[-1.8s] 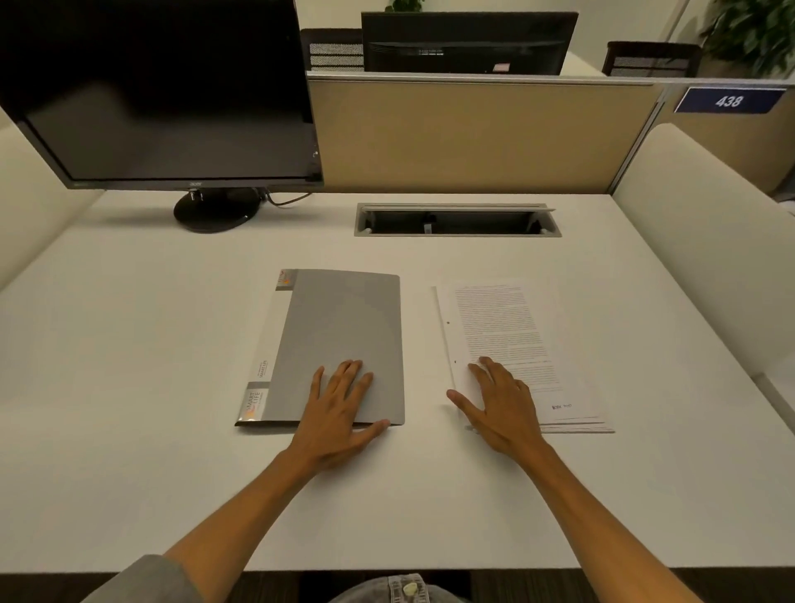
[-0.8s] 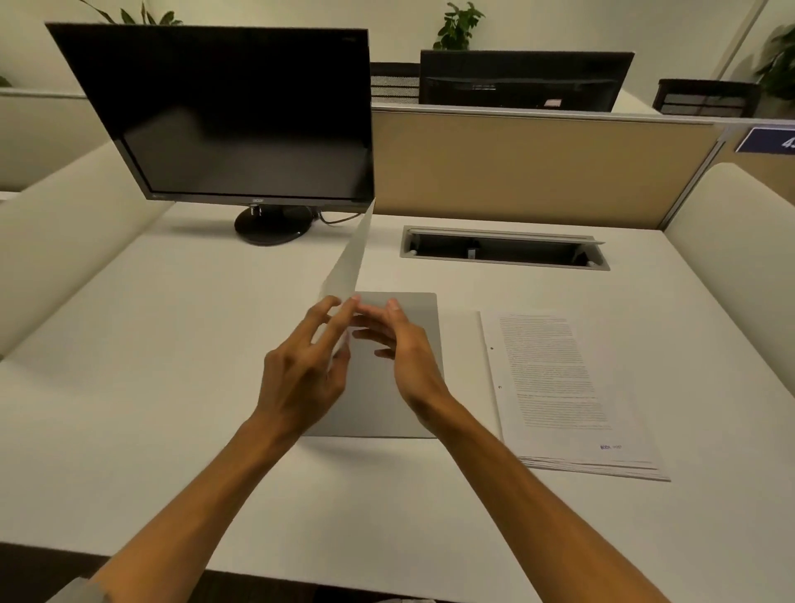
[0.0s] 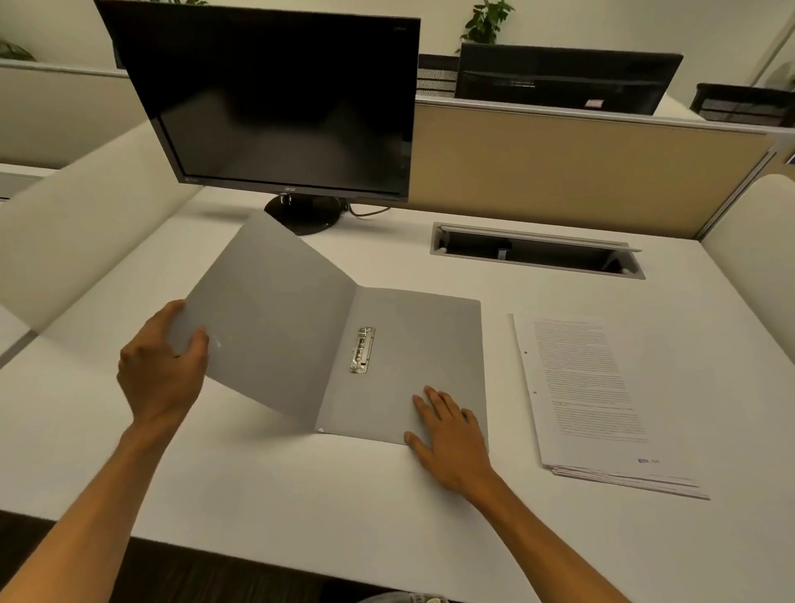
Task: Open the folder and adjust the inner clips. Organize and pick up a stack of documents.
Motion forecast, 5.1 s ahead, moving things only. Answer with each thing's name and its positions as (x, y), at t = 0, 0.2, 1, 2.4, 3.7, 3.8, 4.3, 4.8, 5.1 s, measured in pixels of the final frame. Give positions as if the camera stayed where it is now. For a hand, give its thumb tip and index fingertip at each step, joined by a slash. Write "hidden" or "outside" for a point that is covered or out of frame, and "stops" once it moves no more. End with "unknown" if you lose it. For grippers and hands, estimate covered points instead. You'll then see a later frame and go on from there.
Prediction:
left hand: (198, 329)/(178, 304) (198, 348)/(175, 326) (284, 397)/(288, 378) (313, 390)/(312, 366) (319, 384)/(319, 365) (332, 383)/(329, 363) (449, 400)/(446, 384) (520, 400)/(502, 388) (563, 408)/(517, 389)
right hand: (409, 429)/(419, 391) (414, 430)/(423, 394) (356, 365)/(381, 340) (363, 349)/(382, 334) (394, 334)/(397, 310) (404, 341)/(407, 317) (517, 377)/(515, 359) (627, 403)/(631, 384) (649, 410)/(676, 406)

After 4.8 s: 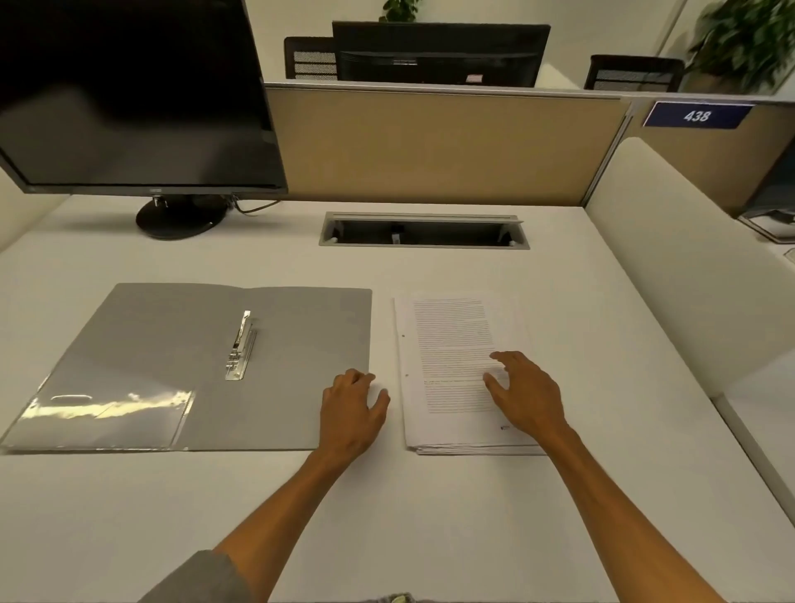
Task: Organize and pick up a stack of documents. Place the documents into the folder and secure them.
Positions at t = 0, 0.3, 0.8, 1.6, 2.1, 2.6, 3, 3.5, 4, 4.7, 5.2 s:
stack of printed documents: (465, 367) (465, 369) (466, 370) (472, 370) (474, 368) (481, 323) (476, 290) (480, 309) (479, 309) (441, 259) (480, 291)
left hand: (383, 387)/(372, 376) (426, 388)/(391, 374) (440, 395)/(400, 370) (445, 396)/(407, 373) (444, 396)/(408, 374) (431, 321)/(409, 331) (438, 287)/(432, 278) (437, 292)/(429, 279) (434, 309)/(431, 302) (411, 283)/(405, 270) (383, 281)/(378, 264)
right hand: (486, 374)/(494, 355) (510, 378)/(539, 370) (504, 379)/(539, 376) (503, 355)/(514, 361) (510, 347)/(513, 337) (516, 308)/(520, 290) (536, 299)/(538, 285) (528, 308)/(540, 284) (523, 324)/(524, 307) (503, 325)/(509, 307) (554, 317)/(558, 308)

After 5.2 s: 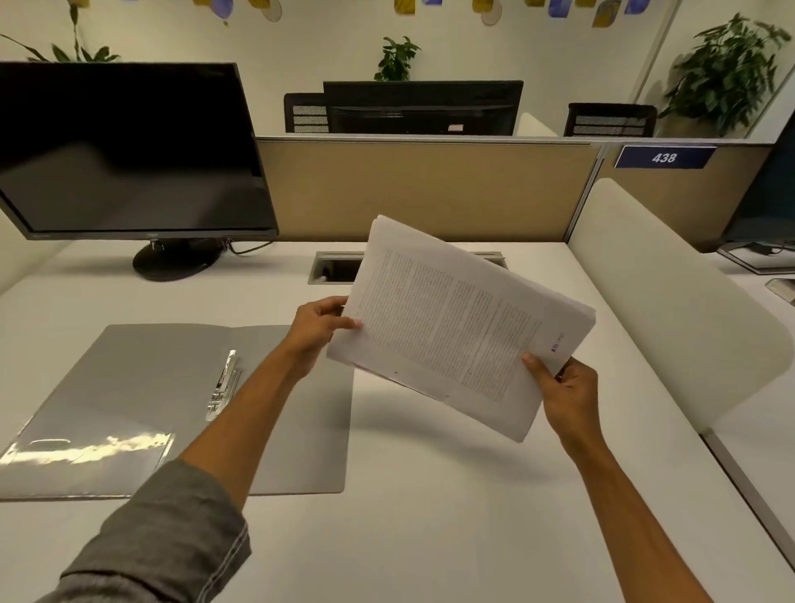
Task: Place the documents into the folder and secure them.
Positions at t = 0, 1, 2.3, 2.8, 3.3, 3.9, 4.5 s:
stack of printed documents: (457, 328) (458, 359) (426, 357) (352, 376) (305, 396) (285, 397) (284, 399)
left hand: (361, 320)/(358, 303) (376, 343)/(380, 339) (361, 348)/(369, 339) (289, 371)/(301, 364) (233, 408)/(237, 411) (213, 414)/(207, 419) (226, 357)/(221, 348)
right hand: (528, 353)/(530, 345) (535, 351)/(550, 331) (462, 344)/(460, 340) (391, 371)/(385, 360) (337, 389)/(333, 375) (315, 389)/(311, 377) (309, 383)/(335, 373)

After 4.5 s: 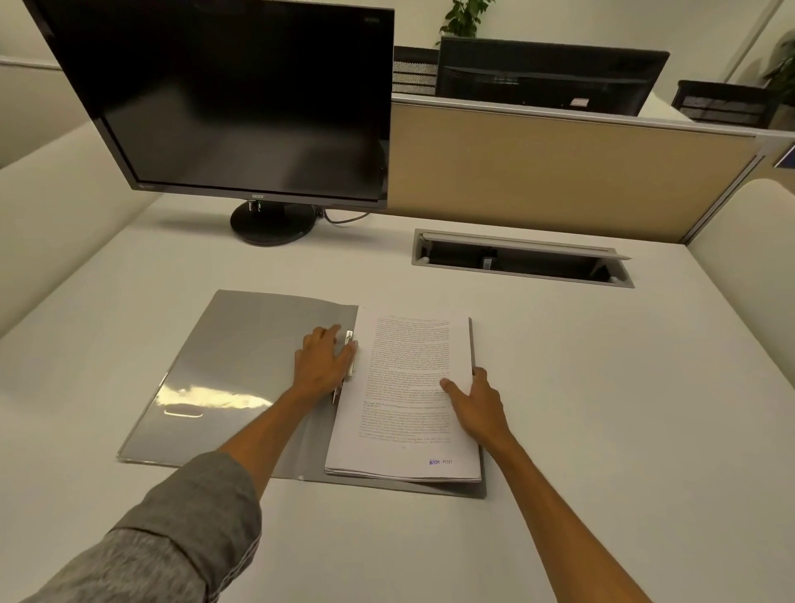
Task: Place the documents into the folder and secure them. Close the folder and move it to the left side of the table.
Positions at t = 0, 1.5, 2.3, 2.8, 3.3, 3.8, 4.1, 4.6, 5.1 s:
gray plastic clip folder: (317, 385) (315, 386) (316, 389) (317, 390) (320, 388) (303, 390) (287, 397) (375, 373) (415, 390)
stack of printed documents: (406, 389) (404, 392) (403, 395) (401, 398) (386, 420) (386, 420) (386, 420) (386, 420) (426, 478)
left hand: (351, 340)/(339, 328) (337, 356)/(343, 354) (340, 394)/(298, 355) (335, 390)/(297, 356) (213, 389)/(168, 369) (159, 354)/(133, 346) (159, 302)/(168, 299) (374, 332)/(388, 333) (370, 404)/(341, 386)
right hand: (443, 379)/(461, 368) (445, 394)/(472, 375) (446, 399)/(472, 376) (445, 400)/(472, 376) (443, 403)/(468, 379) (396, 394)/(418, 368) (366, 369)/(385, 342) (417, 334)/(426, 296) (466, 397)/(487, 367)

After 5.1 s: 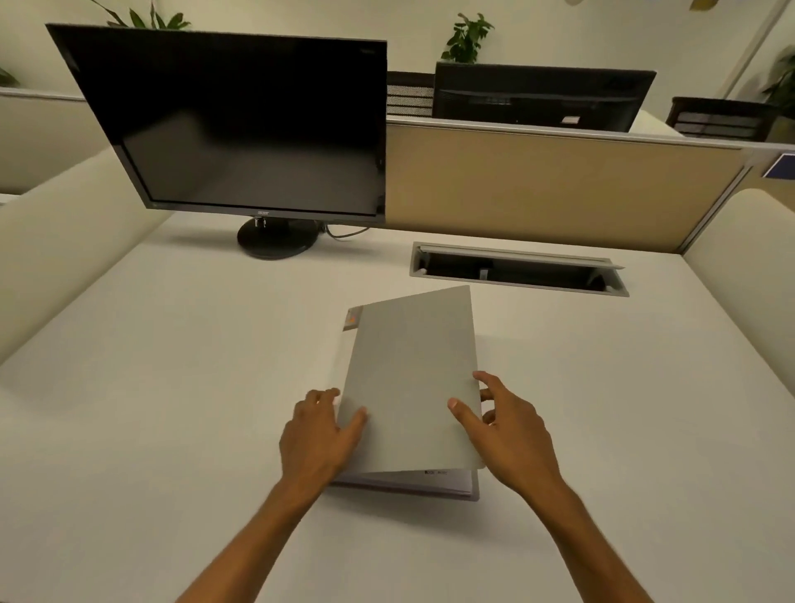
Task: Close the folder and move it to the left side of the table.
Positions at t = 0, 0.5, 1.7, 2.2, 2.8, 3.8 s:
gray plastic clip folder: (406, 392) (406, 399) (349, 356) (232, 324) (162, 330) (104, 319)
left hand: (363, 406)/(337, 390) (366, 420)/(325, 423) (268, 379)/(258, 370) (162, 385)/(98, 370) (105, 380)/(65, 377) (61, 365)/(8, 368)
right hand: (453, 397)/(475, 369) (439, 447)/(465, 414) (405, 368)/(410, 351) (282, 331)/(296, 315) (194, 339)/(223, 324) (163, 348)/(152, 328)

